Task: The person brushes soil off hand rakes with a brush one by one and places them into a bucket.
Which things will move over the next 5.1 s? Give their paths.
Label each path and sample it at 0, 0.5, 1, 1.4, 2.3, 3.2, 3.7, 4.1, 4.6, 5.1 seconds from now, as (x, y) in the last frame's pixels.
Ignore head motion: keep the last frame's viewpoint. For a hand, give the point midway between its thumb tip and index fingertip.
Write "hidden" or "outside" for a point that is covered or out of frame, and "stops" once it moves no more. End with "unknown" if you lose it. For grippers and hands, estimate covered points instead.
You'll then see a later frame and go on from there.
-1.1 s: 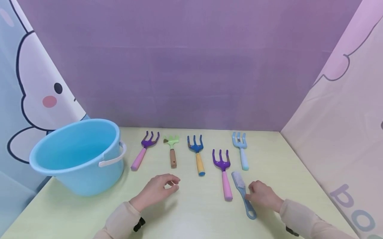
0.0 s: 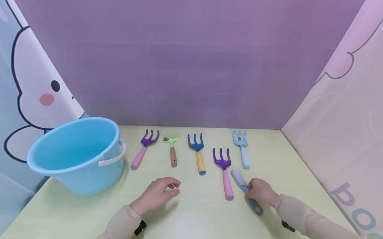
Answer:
blue cleaning brush: (247, 191) (246, 190) (246, 190) (248, 187) (250, 184) (244, 178) (240, 175) (239, 173) (235, 172) (234, 171)
left hand: (179, 187) (180, 189) (179, 189) (179, 190) (179, 191) (172, 190) (161, 173) (150, 154) (141, 153) (141, 155)
right hand: (246, 194) (246, 196) (247, 196) (248, 194) (247, 192) (240, 179) (236, 175) (235, 173) (231, 173) (232, 172)

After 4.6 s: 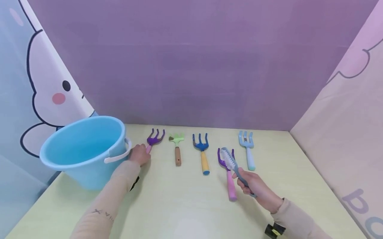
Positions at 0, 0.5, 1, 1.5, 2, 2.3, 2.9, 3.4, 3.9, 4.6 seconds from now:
purple hand rake with pink handle: (150, 147) (150, 146) (150, 146) (149, 146) (150, 144) (152, 140) (162, 141) (168, 144) (172, 148) (177, 152)
left hand: (146, 151) (146, 153) (146, 151) (145, 150) (147, 147) (148, 143) (158, 145) (165, 148) (168, 152) (172, 156)

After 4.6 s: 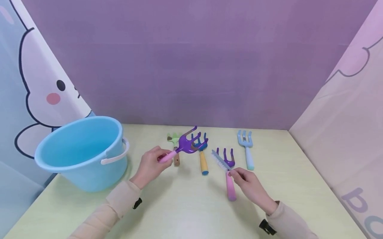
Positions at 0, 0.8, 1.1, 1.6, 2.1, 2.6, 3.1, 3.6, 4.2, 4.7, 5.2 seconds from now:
blue cleaning brush: (231, 171) (223, 161) (219, 160) (215, 159) (213, 158) (212, 161) (211, 164) (213, 162) (211, 161) (211, 162) (216, 158)
purple hand rake with pink handle: (175, 153) (179, 159) (180, 160) (182, 161) (183, 161) (181, 161) stops
left hand: (170, 157) (174, 163) (176, 163) (177, 165) (177, 165) (176, 166) stops
right hand: (229, 173) (220, 166) (217, 165) (212, 161) (212, 161) (210, 163) (208, 166) (211, 163) (209, 163) (208, 167) (214, 163)

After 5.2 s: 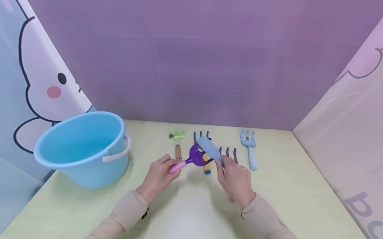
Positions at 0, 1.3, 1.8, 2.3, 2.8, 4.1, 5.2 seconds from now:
blue cleaning brush: (220, 159) (218, 157) (215, 160) (216, 159) (219, 157) (212, 169) (216, 162)
right hand: (218, 163) (217, 164) (213, 166) (213, 163) (216, 162) (211, 169) (212, 166)

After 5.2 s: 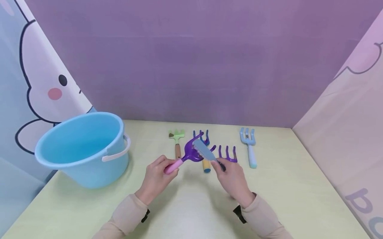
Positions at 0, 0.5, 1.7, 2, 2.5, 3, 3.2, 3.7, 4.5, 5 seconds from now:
blue cleaning brush: (214, 160) (216, 157) (218, 164) (219, 161) (214, 166) (212, 164) (213, 164) (213, 163) (223, 158) (228, 159)
purple hand rake with pink handle: (181, 161) (182, 164) (185, 168) (183, 165) (184, 165) (184, 166) (184, 166) (184, 167) (176, 162) (172, 159)
left hand: (175, 167) (176, 169) (179, 173) (178, 171) (178, 170) (177, 173) (178, 172) (178, 172) (171, 167) (169, 165)
right hand: (211, 165) (212, 159) (216, 165) (216, 165) (212, 169) (209, 168) (209, 167) (210, 167) (221, 161) (228, 162)

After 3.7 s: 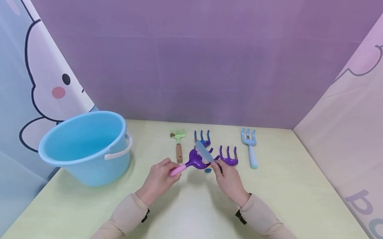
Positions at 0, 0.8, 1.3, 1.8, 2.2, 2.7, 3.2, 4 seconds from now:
blue cleaning brush: (214, 163) (223, 158) (229, 159) (227, 160) (225, 160) (223, 161) (224, 159) (209, 155)
purple hand rake with pink handle: (185, 166) (177, 162) (173, 159) (170, 151) (172, 151) (174, 153) (179, 158) (189, 161)
left hand: (179, 172) (172, 167) (170, 164) (170, 157) (173, 157) (172, 158) (178, 164) (188, 168)
right hand: (210, 166) (221, 161) (228, 162) (225, 162) (223, 164) (221, 164) (220, 163) (205, 158)

